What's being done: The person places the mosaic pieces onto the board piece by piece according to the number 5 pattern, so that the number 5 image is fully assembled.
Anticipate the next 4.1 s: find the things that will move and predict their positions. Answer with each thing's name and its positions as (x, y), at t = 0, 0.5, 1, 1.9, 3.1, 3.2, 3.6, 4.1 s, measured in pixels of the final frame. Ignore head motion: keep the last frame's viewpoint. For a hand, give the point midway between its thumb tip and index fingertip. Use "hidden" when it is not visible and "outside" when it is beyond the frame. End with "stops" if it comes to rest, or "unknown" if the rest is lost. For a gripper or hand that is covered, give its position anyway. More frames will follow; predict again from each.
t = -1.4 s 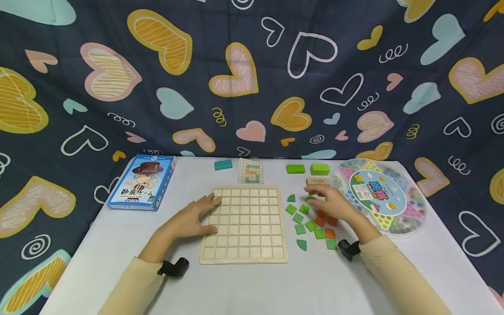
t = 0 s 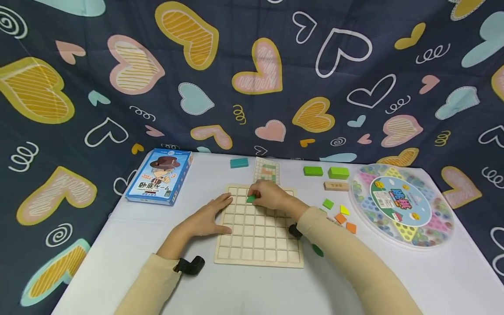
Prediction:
orange square tile: (340, 218) (340, 218) (340, 218) (340, 217) (250, 208) stops
right hand: (247, 202) (247, 202) (250, 197) (335, 215) (245, 211) (245, 211) (273, 205) (348, 225)

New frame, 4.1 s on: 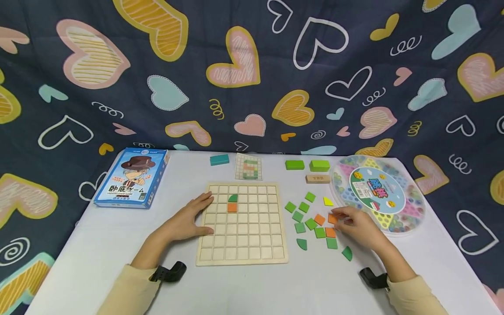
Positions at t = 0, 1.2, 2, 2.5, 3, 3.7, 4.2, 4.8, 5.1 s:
orange square tile: (332, 219) (233, 217) stops
orange square tile: (319, 219) (319, 219) (319, 218) (318, 218) (273, 213) (242, 217) stops
right hand: (329, 218) (228, 219) (305, 212) (314, 218) (271, 215) (239, 220) (295, 215) (330, 230) (328, 231)

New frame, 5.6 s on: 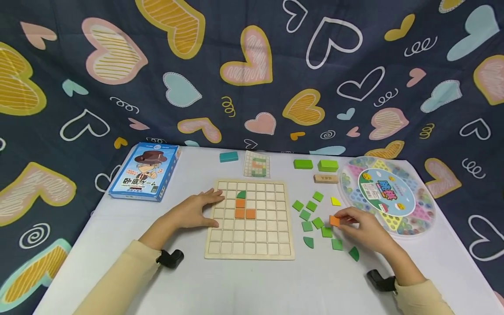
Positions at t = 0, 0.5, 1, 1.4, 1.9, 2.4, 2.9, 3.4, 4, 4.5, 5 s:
orange square tile: (335, 220) (263, 214) stops
light green square tile: (318, 196) (318, 196) (318, 196) (318, 196) (303, 191) (252, 196) stops
light green square tile: (298, 206) (298, 206) (298, 206) (298, 206) (298, 206) (298, 206) (298, 206) (298, 205) (273, 196) (260, 195) (261, 195)
right hand: (328, 222) (262, 214) (276, 204) (316, 194) (299, 192) (249, 196) (266, 187) (293, 203) (271, 196) (258, 196) (262, 194)

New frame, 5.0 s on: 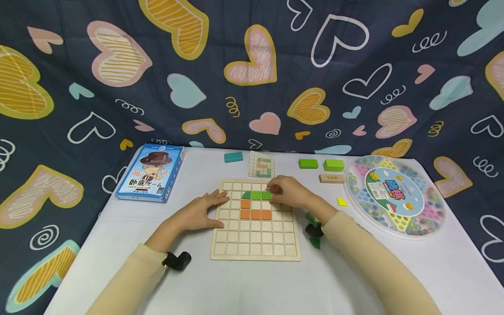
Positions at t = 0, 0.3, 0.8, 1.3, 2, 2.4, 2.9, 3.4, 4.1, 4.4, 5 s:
light green square tile: hidden hidden (311, 203) (275, 196) stops
yellow quarter-circle tile: (342, 202) (342, 202) (342, 202) (342, 202) (342, 202) (342, 202) (342, 202) (338, 204) (301, 212) (278, 214) (277, 214)
right hand: (267, 194) (295, 196) (307, 203) (272, 196) (273, 197) (280, 194) (336, 196) (335, 203) (299, 210) (275, 213) (284, 206)

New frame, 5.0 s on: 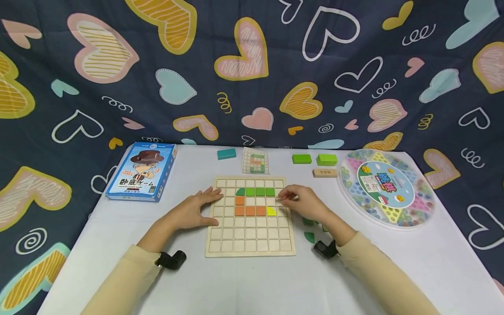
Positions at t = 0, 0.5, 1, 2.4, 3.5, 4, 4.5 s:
green square tile: hidden (305, 210) (289, 214) (273, 220) stops
green square tile: (308, 221) (308, 221) hidden (305, 217) (273, 231) stops
right hand: (278, 202) (302, 209) (286, 215) (300, 220) (292, 226) (349, 241) (349, 246)

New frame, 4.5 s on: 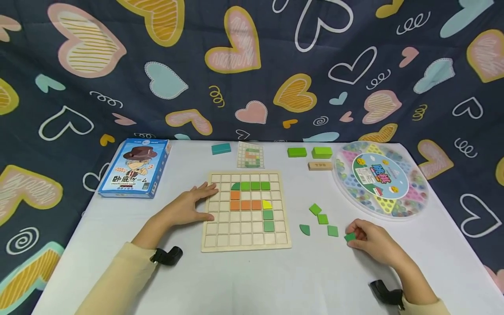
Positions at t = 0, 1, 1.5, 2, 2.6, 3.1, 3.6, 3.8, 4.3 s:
dark green quarter-circle tile: (350, 237) (274, 237) (269, 238) stops
light green square tile: (315, 209) (315, 209) (315, 209) (315, 209) (315, 209) (307, 207) (262, 237) (258, 237) (258, 238)
right hand: (344, 239) (272, 238) (267, 238) (269, 235) (315, 206) (304, 210) (260, 238) (255, 239) (280, 227)

